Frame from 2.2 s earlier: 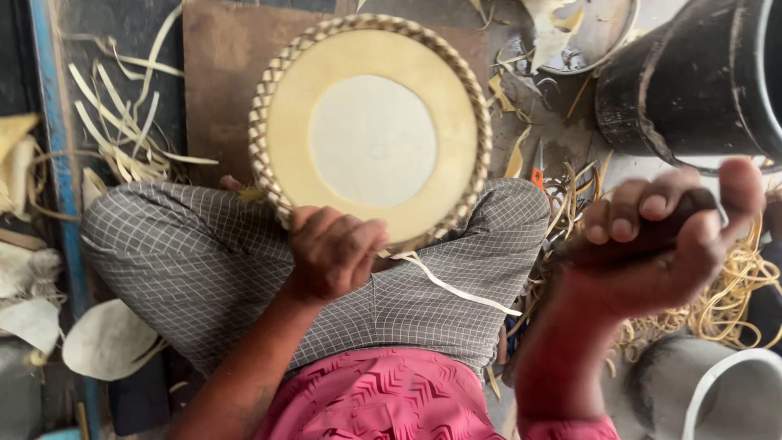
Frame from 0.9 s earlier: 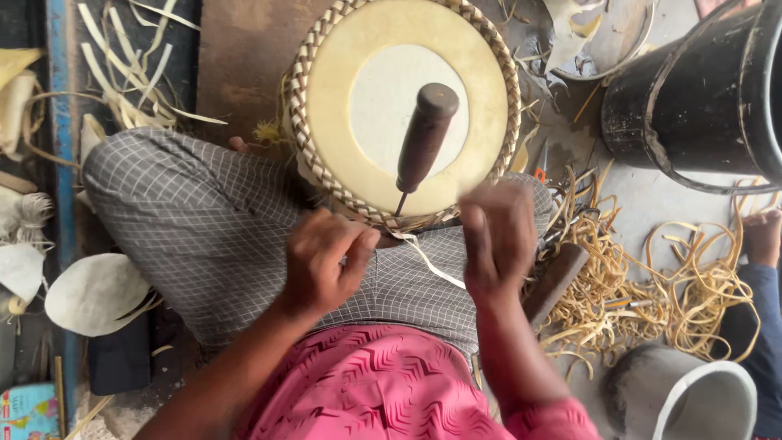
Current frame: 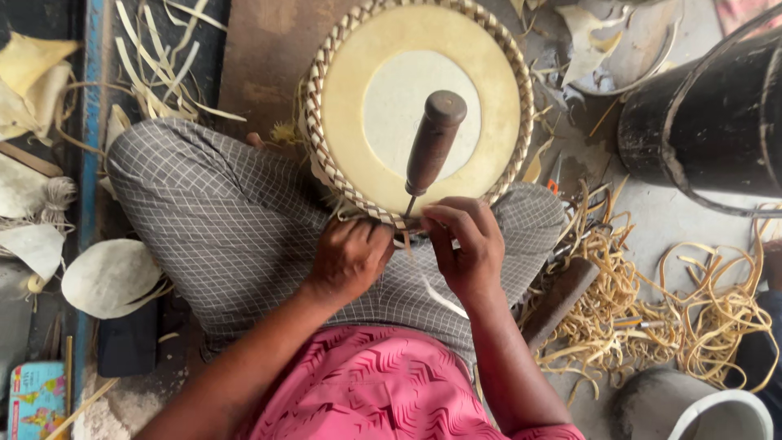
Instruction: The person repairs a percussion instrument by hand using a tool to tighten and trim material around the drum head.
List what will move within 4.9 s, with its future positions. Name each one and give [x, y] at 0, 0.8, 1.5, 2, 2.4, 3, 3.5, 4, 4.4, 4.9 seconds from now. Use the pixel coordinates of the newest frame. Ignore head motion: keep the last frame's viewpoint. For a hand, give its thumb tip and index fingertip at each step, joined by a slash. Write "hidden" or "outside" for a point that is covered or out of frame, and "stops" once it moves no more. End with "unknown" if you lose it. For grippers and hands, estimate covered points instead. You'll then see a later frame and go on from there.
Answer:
long pale rawhide lacing strip: [430, 288] [385, 256] [382, 247] [381, 246] [381, 248] [384, 251] [384, 252] [382, 244] [378, 242] [377, 237]
left hand: [389, 232]/[383, 237] [385, 247]/[387, 245] [391, 235]/[397, 233] [388, 223]/[393, 223] [387, 223]/[393, 222] [389, 227]/[384, 237] [392, 231]/[385, 239] [382, 224]/[394, 221] [388, 246]/[386, 239] [395, 245]/[374, 227]
right hand: [427, 215]/[430, 208] [400, 267]/[392, 273] [418, 234]/[416, 229] [454, 90]/[456, 92] [422, 90]/[430, 91] [422, 73]/[434, 75] [420, 76]/[430, 77] [422, 75]/[431, 77] [420, 74]/[431, 75] [438, 88]/[440, 84]

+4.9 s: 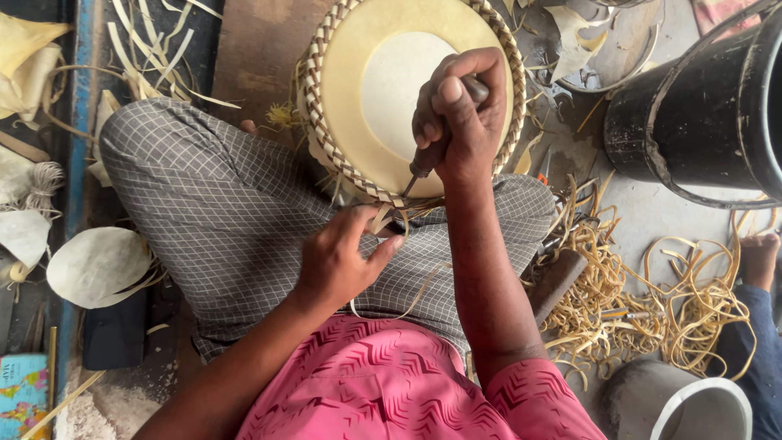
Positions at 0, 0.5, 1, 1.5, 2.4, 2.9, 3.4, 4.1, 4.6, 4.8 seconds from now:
tabla drum with braided rim: [414, 93] [419, 107] [411, 112] [411, 102] [415, 94] [427, 109] stops
awl with wooden handle: [435, 147] [548, 87] [485, 140] [514, 147] [437, 151] [440, 153] [440, 153] [440, 153] [429, 152] [427, 148]
long pale rawhide lacing strip: [376, 230] [383, 260] [373, 277] [375, 256] [373, 256] [381, 269] [405, 290] [370, 273] stops
left hand: [397, 234]/[377, 216] [390, 215]/[389, 209] [417, 203]/[408, 199] [418, 189]/[403, 185] [409, 176]/[400, 165] [387, 237]/[382, 246] [360, 237]/[372, 244] [382, 242]/[386, 234] [376, 225]/[375, 220] [383, 232]/[383, 228]
right hand: [452, 77]/[453, 75] [582, 36]/[548, 30] [495, 101]/[510, 61] [590, 103]/[576, 88] [459, 139]/[456, 131] [378, 282]/[372, 286] [489, 281]/[485, 278] [448, 226]/[458, 230] [432, 101]/[444, 84] [432, 97]/[444, 83]

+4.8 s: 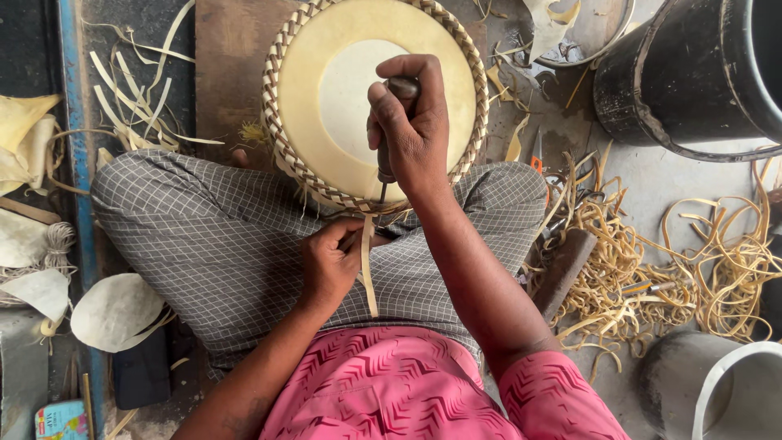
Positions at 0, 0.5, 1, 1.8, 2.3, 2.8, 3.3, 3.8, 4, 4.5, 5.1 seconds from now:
tabla drum with braided rim: [375, 100] [375, 100] [380, 114] [387, 114] [381, 107] [382, 106] [379, 102] [382, 105] [375, 104] [376, 101] [373, 97]
awl with wooden handle: [391, 141] [407, 161] [428, 124] [419, 289] [419, 289] [419, 289] [419, 289] [419, 289] [419, 289] [468, 253] [470, 175]
long pale rawhide lacing strip: [368, 269] [387, 281] [393, 256] [380, 248] [428, 170] [549, 139] [446, 241] [440, 236] [519, 58] [451, 111] [451, 111]
left hand: [369, 230]/[367, 226] [364, 225]/[359, 220] [385, 226]/[401, 220] [382, 217]/[382, 206] [383, 227]/[379, 208] [385, 226]/[393, 205] [386, 220]/[390, 204] [390, 211]/[384, 202] [391, 221]/[391, 203] [390, 216]/[390, 200] [389, 215]/[392, 203]
right hand: [376, 89]/[386, 74] [425, 122]/[412, 111] [475, 47]/[454, 31] [404, 205]/[405, 201] [441, 196]/[440, 154] [551, 176]/[566, 116] [417, 241]/[425, 172] [437, 164]/[421, 174] [554, 93]/[526, 123] [454, 261]/[456, 233] [467, 155]/[536, 139]

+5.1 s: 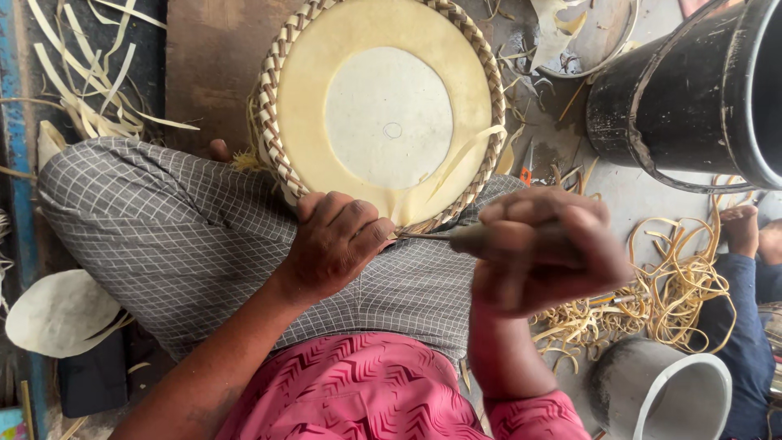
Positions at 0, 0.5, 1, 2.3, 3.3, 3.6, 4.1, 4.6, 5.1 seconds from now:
awl with wooden handle: [495, 241] [459, 304] [414, 299] [419, 312] [404, 294] [459, 354] [429, 265] [493, 267] [472, 267]
left hand: [384, 236]/[390, 227] [387, 232]/[386, 225] [396, 235]/[393, 224] [399, 229]/[394, 224] [398, 217]/[409, 196] [397, 226]/[403, 203] [384, 244]/[384, 213] [377, 250]/[375, 227] [387, 247]/[380, 230]
right hand: [496, 223]/[578, 218] [450, 326]/[447, 283] [423, 305]/[418, 266] [424, 265]/[427, 243] [385, 299]/[387, 266] [443, 363]/[444, 346] [394, 248]/[397, 257] [463, 270]/[468, 231] [472, 276]/[433, 230]

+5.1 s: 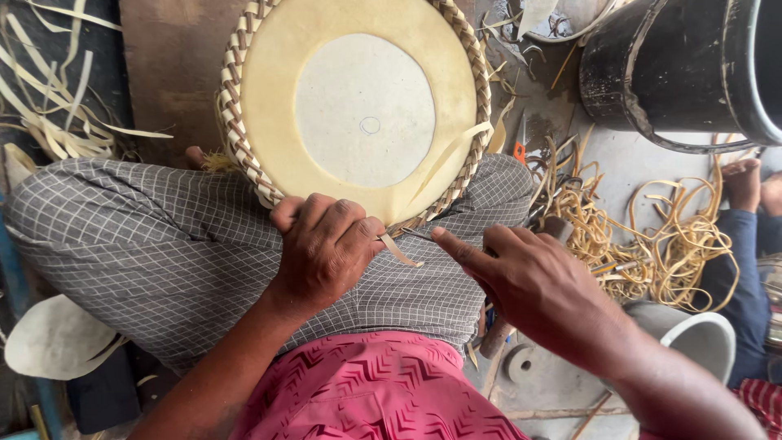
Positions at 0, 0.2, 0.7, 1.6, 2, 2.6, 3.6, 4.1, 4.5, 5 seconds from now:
tabla drum with braided rim: [356, 108] [348, 100] [357, 110] [378, 130] [378, 130] [378, 130] [368, 114] [368, 114] [377, 119] [370, 127]
awl with wooden handle: [477, 263] [470, 250] [408, 276] [437, 340] [437, 340] [437, 340] [419, 309] [562, 342] [532, 336] [492, 328]
long pale rawhide lacing strip: [457, 143] [457, 143] [457, 143] [539, 293] [420, 250] [425, 215] [493, 223] [434, 187] [416, 268] [437, 285]
left hand: [389, 246]/[380, 231] [388, 242]/[379, 229] [384, 239]/[379, 229] [398, 181]/[395, 172] [449, 282]/[438, 260] [426, 261]/[416, 259] [393, 217]/[381, 219] [383, 230]/[374, 224] [384, 231]/[375, 218] [364, 247]/[385, 220]
right hand: [478, 271]/[434, 226] [476, 260]/[429, 224] [393, 277]/[402, 248] [605, 353]/[581, 343] [447, 277]/[453, 264] [447, 262]/[456, 239] [399, 290]/[382, 278] [512, 331]/[518, 334] [410, 267]/[427, 274] [484, 291]/[481, 261]

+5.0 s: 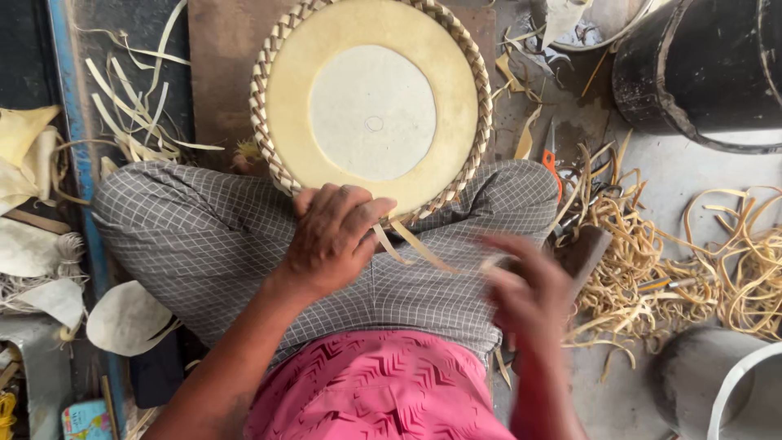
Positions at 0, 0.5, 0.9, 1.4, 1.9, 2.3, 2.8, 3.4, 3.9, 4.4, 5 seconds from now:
tabla drum with braided rim: [371, 111] [376, 106] [365, 91] [359, 89] [355, 77] [363, 90] [362, 98] [364, 133] [357, 125] [350, 125] [350, 118]
awl with wooden handle: [488, 299] [441, 286] [575, 252] [454, 211] [437, 171] [438, 177] [415, 186] [422, 251] [405, 256] [400, 256] [416, 243]
long pale rawhide lacing strip: [434, 257] [407, 259] [500, 212] outside outside outside outside [357, 83] [336, 82] [332, 87] [374, 118]
left hand: [373, 230]/[388, 200] [372, 218]/[388, 205] [375, 168]/[371, 162] [381, 36]/[343, 57] [383, 36]/[354, 58] [382, 44]/[350, 68] [380, 72]/[358, 84] [405, 198]/[389, 179] [369, 172]/[361, 170] [370, 167]/[355, 168] [397, 156]/[373, 142]
right hand: [495, 279]/[492, 249] [432, 252]/[438, 273] [578, 223]/[559, 223] [451, 230]/[467, 184] [446, 190]/[450, 148] [457, 178]/[435, 150] [407, 201]/[425, 153] [418, 256]/[431, 211] [407, 261]/[417, 216] [397, 259]/[413, 215] [401, 237]/[419, 194]

